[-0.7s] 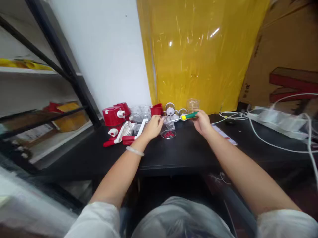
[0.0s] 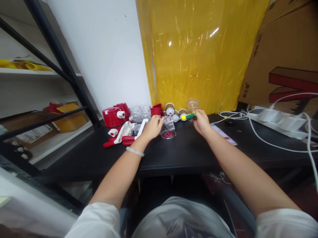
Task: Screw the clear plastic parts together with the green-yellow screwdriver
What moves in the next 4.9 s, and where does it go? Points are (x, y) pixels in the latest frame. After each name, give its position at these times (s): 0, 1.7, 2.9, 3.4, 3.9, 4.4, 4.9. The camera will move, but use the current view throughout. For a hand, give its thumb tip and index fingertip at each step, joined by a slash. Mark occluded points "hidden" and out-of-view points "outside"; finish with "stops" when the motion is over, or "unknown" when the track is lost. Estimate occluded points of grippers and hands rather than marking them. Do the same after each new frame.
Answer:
left hand: (163, 118)/(162, 123) (163, 118)/(163, 122) (168, 125)/(163, 122) stops

